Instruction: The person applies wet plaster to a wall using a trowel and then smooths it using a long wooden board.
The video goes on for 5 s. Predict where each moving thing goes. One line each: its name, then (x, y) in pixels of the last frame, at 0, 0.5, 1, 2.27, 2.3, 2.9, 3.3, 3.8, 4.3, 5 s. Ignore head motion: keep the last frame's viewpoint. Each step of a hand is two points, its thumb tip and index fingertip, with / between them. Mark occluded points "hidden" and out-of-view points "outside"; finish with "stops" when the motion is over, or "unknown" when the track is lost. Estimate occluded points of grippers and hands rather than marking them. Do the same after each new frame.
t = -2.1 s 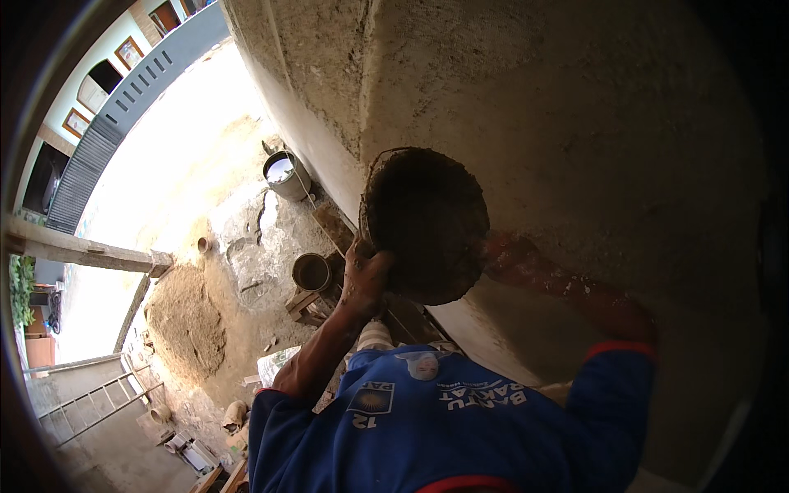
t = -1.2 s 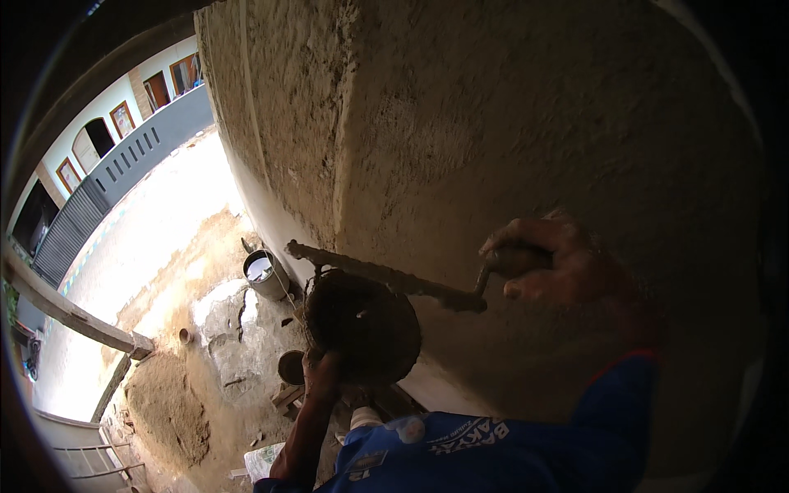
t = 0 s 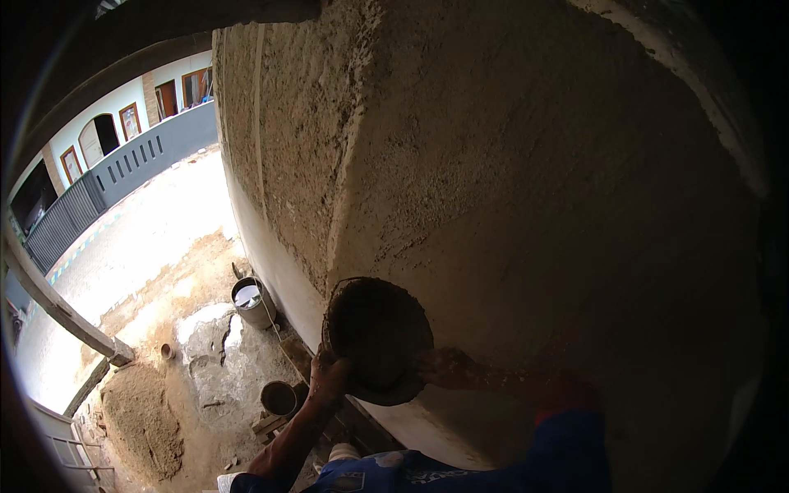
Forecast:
plaster-coated bucket: (378, 340) (353, 336) (331, 346) (355, 400) (353, 400) (329, 404) stops
wooden-handled trowel: (401, 365) (401, 225) (518, 14) (379, 411) (378, 411) (347, 409) (343, 410) (291, 395) (285, 390) (285, 390)
left hand: (349, 361)/(353, 352) (323, 355)/(328, 350) (304, 369)/(308, 368) (354, 423)/(352, 418) (353, 422)/(351, 419) (329, 425)/(330, 426) (328, 444)/(312, 445) outside outside (317, 445)/(306, 437)
right hand: (425, 370)/(416, 358) (457, 253)/(461, 214) (544, 37)/(550, 28) (469, 450)/(463, 446) (471, 456)/(465, 452) (453, 466)/(453, 462) (353, 406)/(359, 403) (312, 393)/(307, 388) (322, 414)/(319, 405) (564, 475)/(581, 482)

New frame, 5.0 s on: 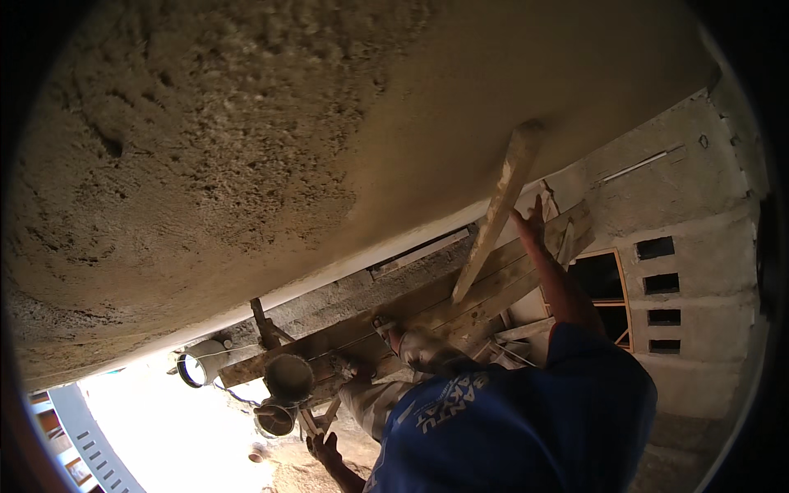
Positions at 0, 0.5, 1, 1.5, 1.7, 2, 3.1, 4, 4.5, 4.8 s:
long wooden board: (499, 210) (512, 233) (456, 290) (304, 302) (278, 295) (262, 288) (277, 245) (234, 230) (213, 149) (225, 188)
left hand: (317, 435)/(310, 435) (353, 375)/(350, 361) (327, 328)/(334, 317) (240, 334)/(244, 332) (215, 320)/(212, 312) (195, 308)/(191, 304) (158, 301)/(162, 290) (103, 306)/(110, 288) (67, 265)/(79, 234) (80, 306)/(88, 275)
right hand: (509, 211)/(536, 197) (518, 230)/(528, 193) (592, 262)/(575, 227) (389, 261)/(393, 257) (354, 261)/(355, 258) (335, 256)/(335, 249) (420, 184)/(418, 179) (405, 153)/(412, 151) (559, 48)/(541, 55) (608, 89)/(586, 78)

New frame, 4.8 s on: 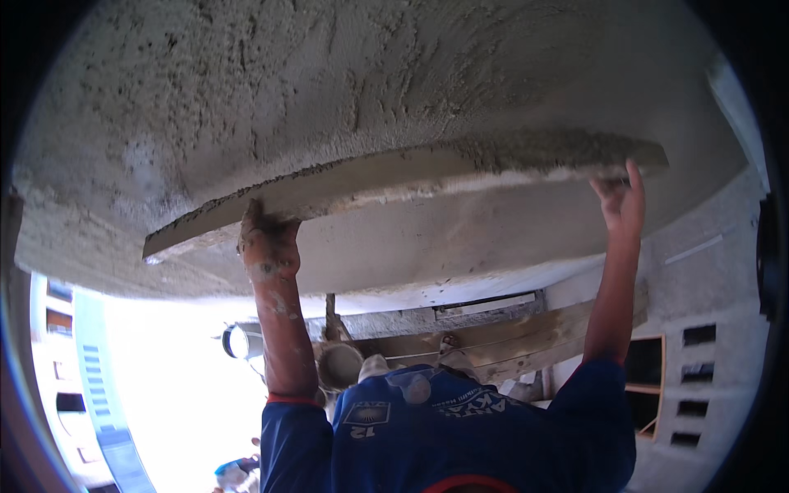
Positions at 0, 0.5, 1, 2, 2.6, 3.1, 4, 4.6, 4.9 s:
long wooden board: (407, 175) (397, 292) (388, 290) (319, 421) (384, 291) (454, 306) (339, 232) (250, 195) (224, 168)
left hand: (251, 204)/(265, 190) (330, 314)/(338, 307) (346, 355)/(351, 343) (329, 418)/(275, 388) (335, 368)/(344, 373) (331, 342)/(339, 334) (292, 231)/(303, 239) (190, 193)/(202, 190) (125, 182)/(132, 175)
right hand: (629, 163)/(619, 156) (631, 183)/(617, 173) (492, 186)/(490, 185) (329, 396)/(307, 362) (403, 352)/(385, 299) (594, 249)/(587, 225) (496, 238)/(504, 225) (494, 205)/(507, 184) (449, 169)/(456, 142)

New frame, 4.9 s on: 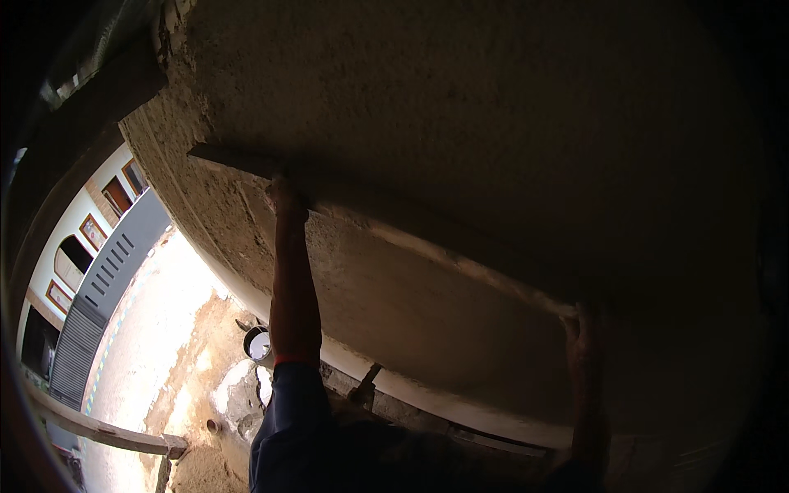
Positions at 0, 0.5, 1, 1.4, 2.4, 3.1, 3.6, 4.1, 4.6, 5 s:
long wooden board: (394, 224) (513, 267) (533, 228) (578, 237) (537, 226) (536, 42) (571, 193) (519, 248) (380, 334) (251, 441)
left hand: (283, 164)/(290, 161) (345, 203)/(355, 196) (292, 140)/(306, 137) (336, 164)/(344, 161) (380, 165)/(391, 169) (247, 34)/(264, 36) (323, 113)/(340, 116) (351, 201)/(358, 197) (215, 320)/(238, 294) (148, 454)/(158, 432)
right hand: (566, 322)/(582, 302) (633, 332)/(649, 319) (634, 293)/(655, 271) (679, 304)/(693, 293) (689, 317)/(700, 306) (708, 147)/(712, 105) (701, 276)/(713, 253) (678, 311)/(687, 295) (593, 341)/(597, 324) (474, 382)/(473, 354)

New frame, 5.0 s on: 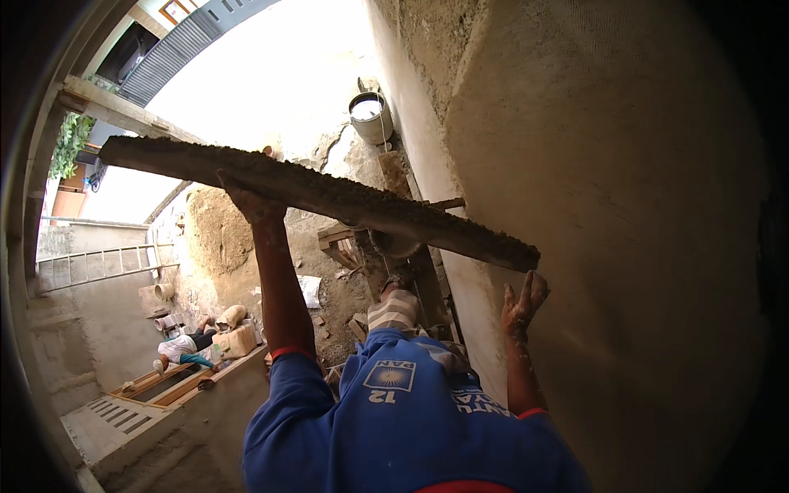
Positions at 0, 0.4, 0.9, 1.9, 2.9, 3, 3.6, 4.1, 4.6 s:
wooden-handled trowel: hidden (356, 194) (356, 194) (363, 186) (405, 240) (416, 299) (407, 259) (408, 232) (373, 195)
long wooden board: (327, 197) (254, 213) (263, 202) (317, 274) (323, 267) (329, 260) (326, 293) (325, 274) (309, 298)
left hand: (222, 172)/(246, 155) (211, 218)/(229, 197) (320, 214)/(307, 204) (336, 277)/(329, 272) (372, 263)/(368, 258) (377, 260)/(373, 255) (374, 275)/(372, 268) (344, 277)/(340, 273) (311, 314)/(304, 309)
right hand: (512, 290)/(532, 273) (499, 304)/(510, 282) (494, 306)/(501, 287) (367, 204)/(367, 190) (451, 288)/(447, 257) (450, 320)/(446, 287) (403, 326)/(401, 298) (407, 263)/(411, 254) (380, 233)/(383, 222)

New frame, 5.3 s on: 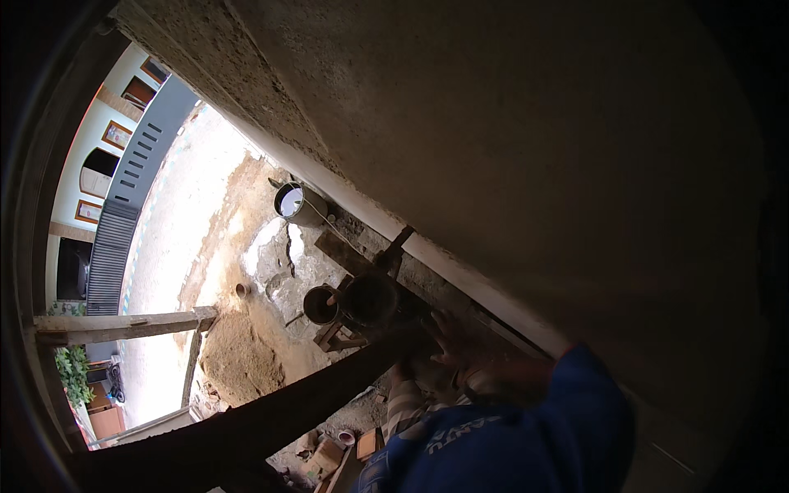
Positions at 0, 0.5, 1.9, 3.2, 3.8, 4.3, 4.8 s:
long wooden board: (277, 413) (322, 335) hidden hidden hidden hidden hidden
left hand: (277, 405)/(263, 398) (211, 345)/(199, 317) unknown
right hand: (438, 352)/(429, 320) (569, 341)/(584, 327) unknown

